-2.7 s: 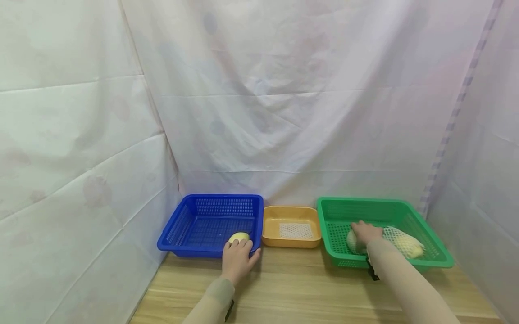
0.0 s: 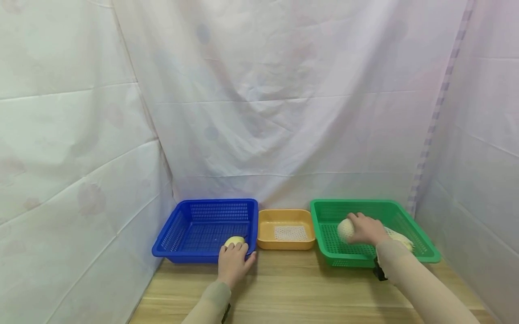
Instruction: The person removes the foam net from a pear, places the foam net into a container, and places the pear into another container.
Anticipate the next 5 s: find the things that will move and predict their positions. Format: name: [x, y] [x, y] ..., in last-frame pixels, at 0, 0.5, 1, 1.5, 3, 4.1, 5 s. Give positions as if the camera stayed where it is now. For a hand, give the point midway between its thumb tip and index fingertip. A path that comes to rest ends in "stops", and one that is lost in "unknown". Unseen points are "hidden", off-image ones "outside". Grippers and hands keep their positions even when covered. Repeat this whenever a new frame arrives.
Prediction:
yellow pear: [347, 230] [343, 229] [339, 228] [334, 229] [312, 230] [297, 241] [290, 257]
white foam net: [346, 231] [343, 230] [339, 229] [334, 230] [312, 232] [297, 243] [290, 259]
right hand: [348, 231] [345, 230] [340, 230] [335, 230] [312, 232] [297, 244] [292, 257]

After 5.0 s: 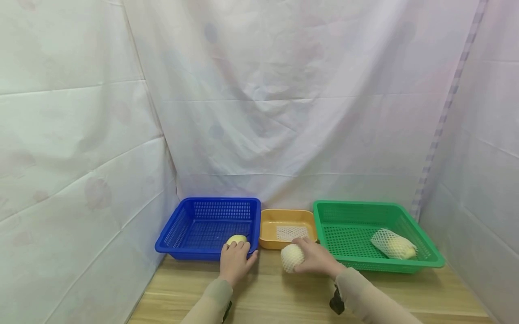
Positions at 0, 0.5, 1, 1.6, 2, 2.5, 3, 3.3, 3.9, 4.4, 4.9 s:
yellow pear: [292, 257] [291, 265] [290, 271] [290, 272] [289, 272] [290, 273] [292, 272] [294, 271] [297, 272] stops
white foam net: [292, 259] [291, 267] [290, 273] [290, 273] [289, 273] [290, 274] [292, 273] [294, 273] [297, 273] stops
left hand: [252, 255] [252, 255] [252, 255] [252, 255] [253, 252] [260, 249] [274, 260] [279, 268] [280, 271] [285, 270] [290, 272]
right hand: [293, 258] [292, 266] [292, 272] [290, 273] [290, 273] [291, 273] [293, 272] [294, 271] [296, 271] stops

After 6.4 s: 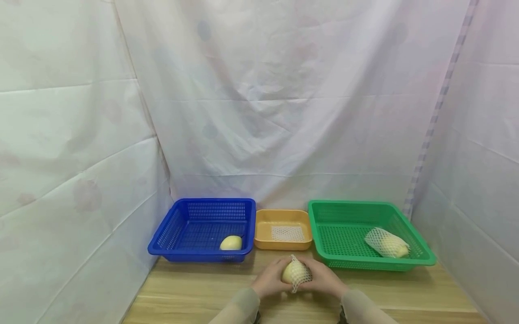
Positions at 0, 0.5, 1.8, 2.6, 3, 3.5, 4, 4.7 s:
yellow pear: [293, 273] [293, 273] [288, 275] [285, 276] [285, 276] [283, 276] [279, 275] [274, 276]
left hand: [295, 275] [296, 277] [291, 278] [290, 279] [289, 279] [286, 279] [282, 279] [276, 279]

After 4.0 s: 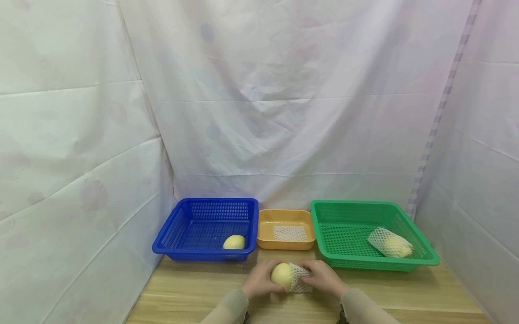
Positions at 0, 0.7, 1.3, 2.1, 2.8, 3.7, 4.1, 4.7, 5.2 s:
white foam net: [301, 277] [299, 277] [298, 280] [299, 258] [280, 228] [279, 234] [278, 229] [274, 229] [273, 232]
left hand: [285, 278] [279, 278] [273, 277] stops
right hand: [298, 277] [298, 276] [296, 274] [297, 250] [284, 225] [284, 237] [283, 227] [280, 232] [273, 242]

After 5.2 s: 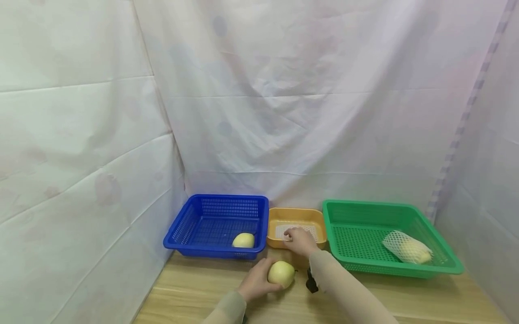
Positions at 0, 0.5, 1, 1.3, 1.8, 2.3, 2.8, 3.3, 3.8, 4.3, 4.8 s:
yellow pear: [281, 274] [281, 274] [281, 273] [282, 273] [281, 274] [282, 273] [283, 273] [284, 274] [286, 274] [288, 270] [291, 265]
left hand: [282, 278] [282, 277] [282, 277] [283, 277] [282, 278] [282, 278] [283, 278] [284, 278] [286, 275] [290, 272] [292, 268]
right hand: [283, 241] [283, 243] [295, 236] [306, 235] [323, 244] stops

